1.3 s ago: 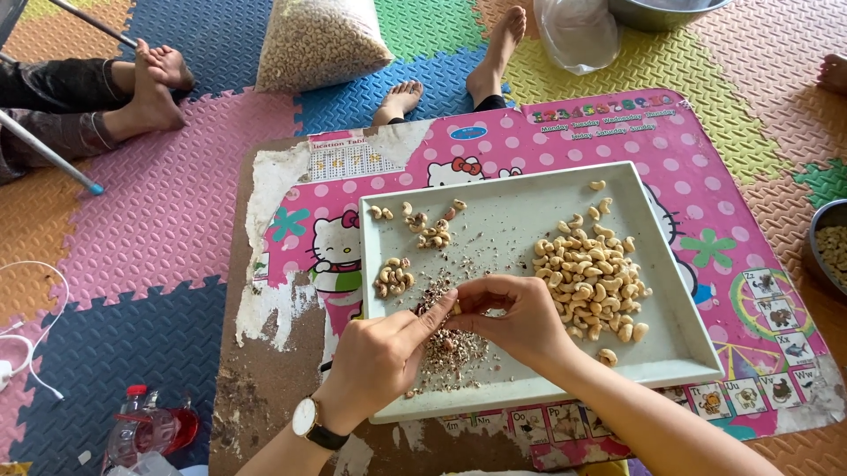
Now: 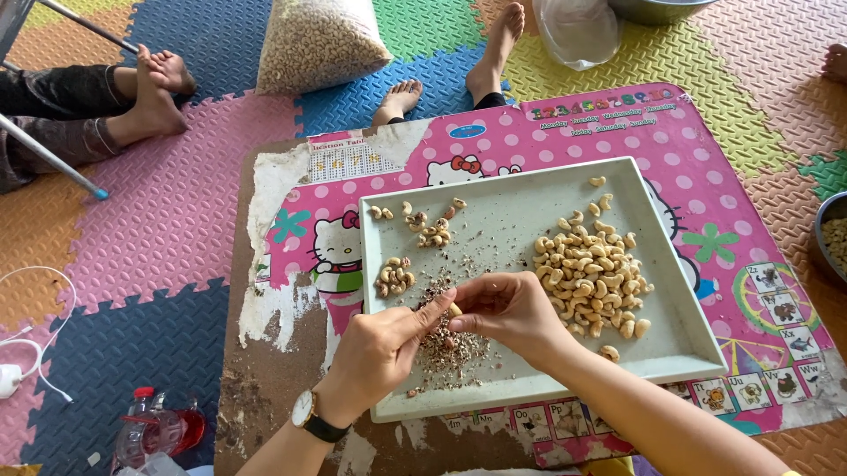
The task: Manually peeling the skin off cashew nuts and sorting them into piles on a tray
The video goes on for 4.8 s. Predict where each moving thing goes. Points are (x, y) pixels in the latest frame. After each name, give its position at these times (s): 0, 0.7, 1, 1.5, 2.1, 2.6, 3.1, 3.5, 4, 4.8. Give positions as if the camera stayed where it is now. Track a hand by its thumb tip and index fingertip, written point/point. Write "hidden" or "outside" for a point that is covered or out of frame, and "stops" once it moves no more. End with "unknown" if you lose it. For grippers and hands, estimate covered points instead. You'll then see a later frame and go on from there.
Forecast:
cashew nut with skin patches: (406, 209) (406, 209) (406, 209) (406, 209) (420, 242) (433, 271) (487, 256) (455, 297) stops
left hand: (421, 332)/(453, 293) (416, 330)/(453, 295) (428, 327)/(443, 285) (421, 328)/(446, 288) (424, 335)/(452, 296) (415, 309)/(414, 268) (437, 315)/(452, 277) stops
right hand: (454, 331)/(447, 300) (456, 329)/(449, 301) (473, 306)/(458, 295) (513, 236)/(508, 220) (408, 225)/(404, 218) (455, 272)/(440, 266) (510, 260)/(494, 254) (474, 294)/(459, 292) (472, 301)/(460, 298) (473, 301)/(462, 294)

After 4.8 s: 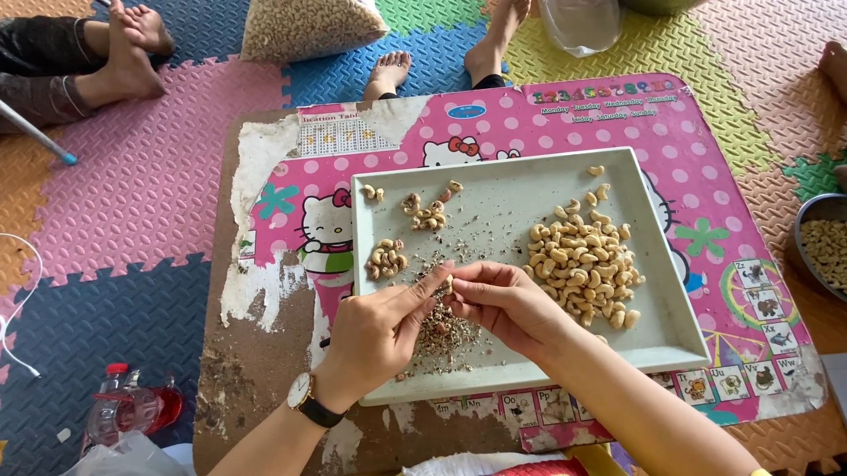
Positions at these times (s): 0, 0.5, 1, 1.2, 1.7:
small black-handled peeling knife: (327, 341) (402, 304) (399, 306) (431, 278) hidden
left hand: (425, 303)/(448, 260) (402, 303)/(443, 262) (400, 304)/(436, 270) (417, 307)/(435, 272) (429, 317)/(445, 277)

